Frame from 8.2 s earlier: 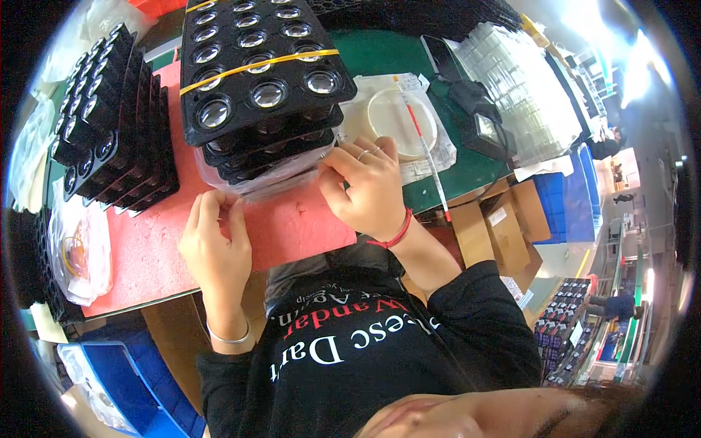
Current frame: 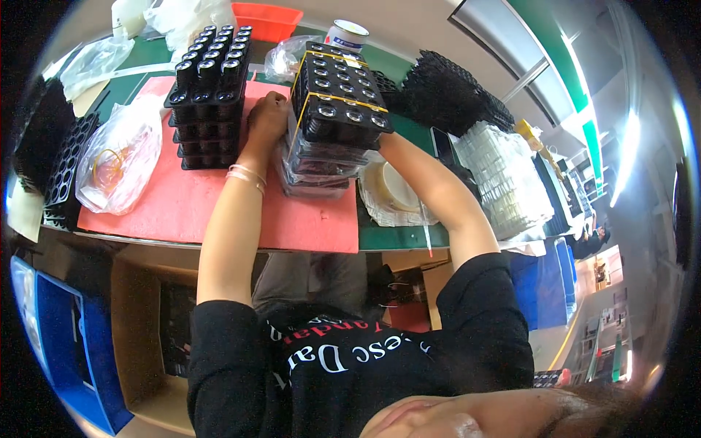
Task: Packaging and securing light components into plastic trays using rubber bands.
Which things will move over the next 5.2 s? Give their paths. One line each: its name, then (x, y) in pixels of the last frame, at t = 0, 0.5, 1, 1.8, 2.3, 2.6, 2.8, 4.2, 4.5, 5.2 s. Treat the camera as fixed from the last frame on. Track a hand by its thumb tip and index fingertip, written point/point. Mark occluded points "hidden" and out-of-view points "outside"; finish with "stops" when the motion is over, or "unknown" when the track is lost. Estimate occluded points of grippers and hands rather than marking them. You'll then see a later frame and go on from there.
clear plastic bag: (315, 173) (316, 174) (317, 178) (310, 189) (306, 192) (305, 193) (305, 192) (305, 194) stops
yellow rubber band: (345, 101) (345, 101) (345, 101) (345, 101) (345, 101) (345, 101) (345, 101) (329, 212) (318, 224) hidden
left hand: (283, 102)/(281, 100) (290, 180)/(282, 160) (282, 179)/(283, 177) (287, 204)/(288, 190) (276, 200)/(274, 197) (282, 204)/(276, 198) (283, 183)/(279, 176) (310, 233)/(308, 233) (301, 243)/(299, 241) (307, 225)/(302, 213)

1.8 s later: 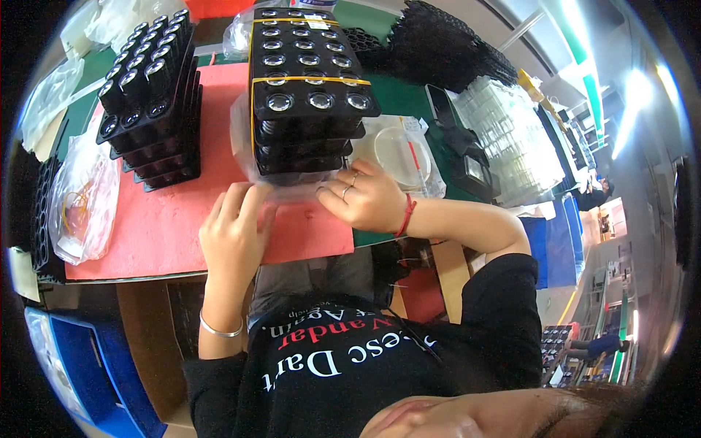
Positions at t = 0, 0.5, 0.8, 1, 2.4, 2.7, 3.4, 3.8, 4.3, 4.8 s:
banded stack of black lens trays: (307, 93) (307, 93) (307, 93) (307, 93) (299, 95) (294, 92) (300, 102) (300, 102) (308, 133) (297, 186)
clear plastic bag: (287, 188) (283, 192) (281, 193) (282, 191) (283, 193) (283, 193) (282, 197) (285, 203) (291, 232) (288, 278)
yellow rubber band: (309, 79) (309, 79) (309, 79) (309, 79) (313, 212) (303, 226) hidden hidden hidden hidden
left hand: (264, 207)/(262, 194) (252, 204)/(248, 202) (259, 208)/(250, 204) (252, 189)/(246, 183) (295, 239)/(293, 239) (288, 249)/(285, 247) (293, 226)/(284, 214) (286, 230)/(285, 210) (287, 263)/(288, 250) (284, 281)/(280, 292)
right hand: (335, 201)/(328, 191) (328, 208)/(324, 200) (331, 199)/(320, 191) (334, 204)/(326, 196) (235, 62)/(289, 24) (249, 47)/(300, 21) (312, 222)/(299, 200) (304, 226)/(302, 209) (304, 261)/(316, 248) (299, 304)/(309, 299)

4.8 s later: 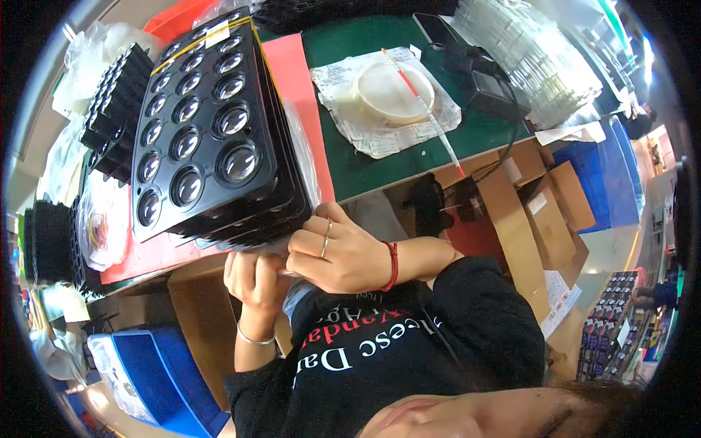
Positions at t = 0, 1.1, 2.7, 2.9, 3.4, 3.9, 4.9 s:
banded stack of black lens trays: (217, 142) (231, 177) (220, 178) (222, 181) (219, 181) (223, 181) (229, 180)
clear plastic bag: (279, 245) (304, 263) (321, 260) (321, 259) (326, 256) stops
left hand: (281, 249)/(276, 261) (282, 274)/(286, 267) (303, 269)/(300, 260) (301, 272)/(301, 257) (303, 268)/(306, 258) (319, 270)/(312, 256) (311, 265)/(315, 255)
right hand: (295, 271)/(300, 265) (339, 258)/(322, 258) (340, 240)/(336, 224) stops

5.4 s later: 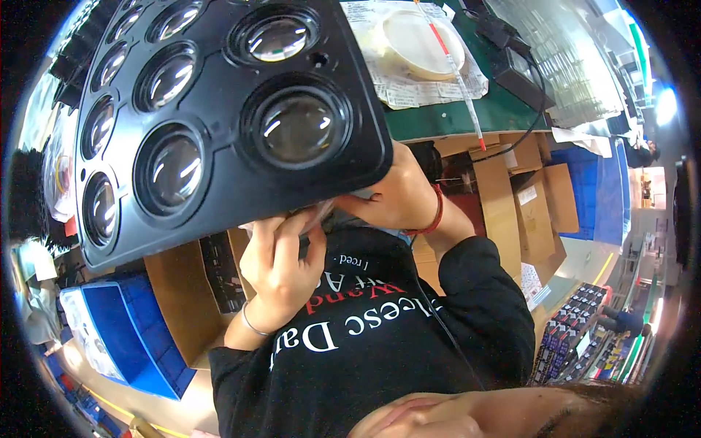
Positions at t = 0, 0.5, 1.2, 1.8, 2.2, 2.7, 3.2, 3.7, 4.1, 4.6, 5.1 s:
banded stack of black lens trays: (219, 104) (226, 101) (236, 103) (261, 97) (287, 86) (289, 78) (267, 90) (279, 84) stops
clear plastic bag: (318, 214) (321, 211) (323, 219) (303, 218) (291, 218) (275, 218) (277, 221) (269, 220) (271, 218) (277, 221) (268, 224)
yellow rubber band: hidden hidden hidden hidden hidden (299, 217) (295, 218) (291, 217) (295, 218) (300, 220) (294, 232)
left hand: (308, 224)/(304, 214) (307, 222)/(309, 212) (296, 224)/(304, 214) (262, 223)/(266, 219) (277, 207)/(268, 201) (289, 225)/(285, 226) (284, 229)/(281, 229) (283, 237)/(283, 234) (281, 233)/(282, 227) (292, 234)/(290, 235) (302, 244)/(286, 247)
right hand: (337, 197)/(341, 185) (338, 194)/(342, 183) (336, 201)/(341, 197) (331, 198)/(337, 198) (326, 193)/(342, 194) (328, 195)/(345, 190) (325, 208)/(332, 206) (305, 239)/(292, 228) (308, 248)/(309, 233) (310, 245)/(308, 233) (310, 241)/(302, 213)

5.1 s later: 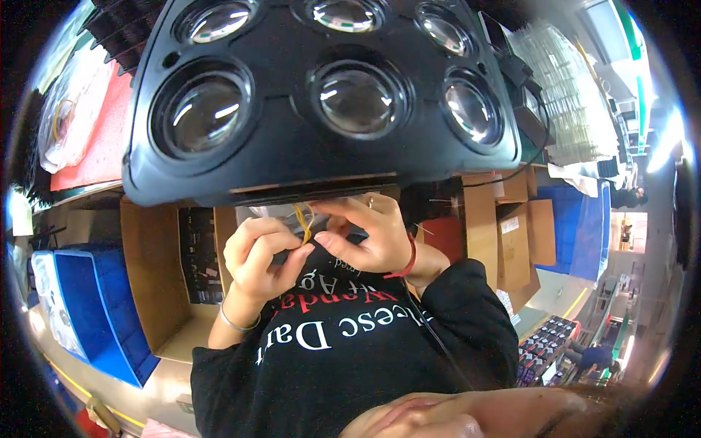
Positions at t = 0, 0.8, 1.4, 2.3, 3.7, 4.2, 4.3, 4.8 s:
clear plastic bag: (279, 212) (273, 210) (287, 214) (266, 208) (262, 198) (261, 206) (263, 207) (258, 212)
yellow rubber band: (305, 224) (301, 219) (289, 231) (284, 345) (279, 307) (276, 277) (272, 276) (269, 276)
left hand: (310, 238)/(296, 238) (304, 233)/(293, 232) (290, 237)/(271, 223) (251, 216)/(232, 217) (239, 210)/(234, 205) (225, 215)/(219, 209) (217, 217)/(213, 210) (215, 209)/(211, 203)
right hand: (319, 236)/(317, 207) (316, 234)/(300, 239) (311, 259)/(308, 260) (289, 321)/(294, 314) (295, 328)/(297, 320) (290, 300)/(291, 293) (287, 300)/(286, 293) (281, 297)/(282, 291)

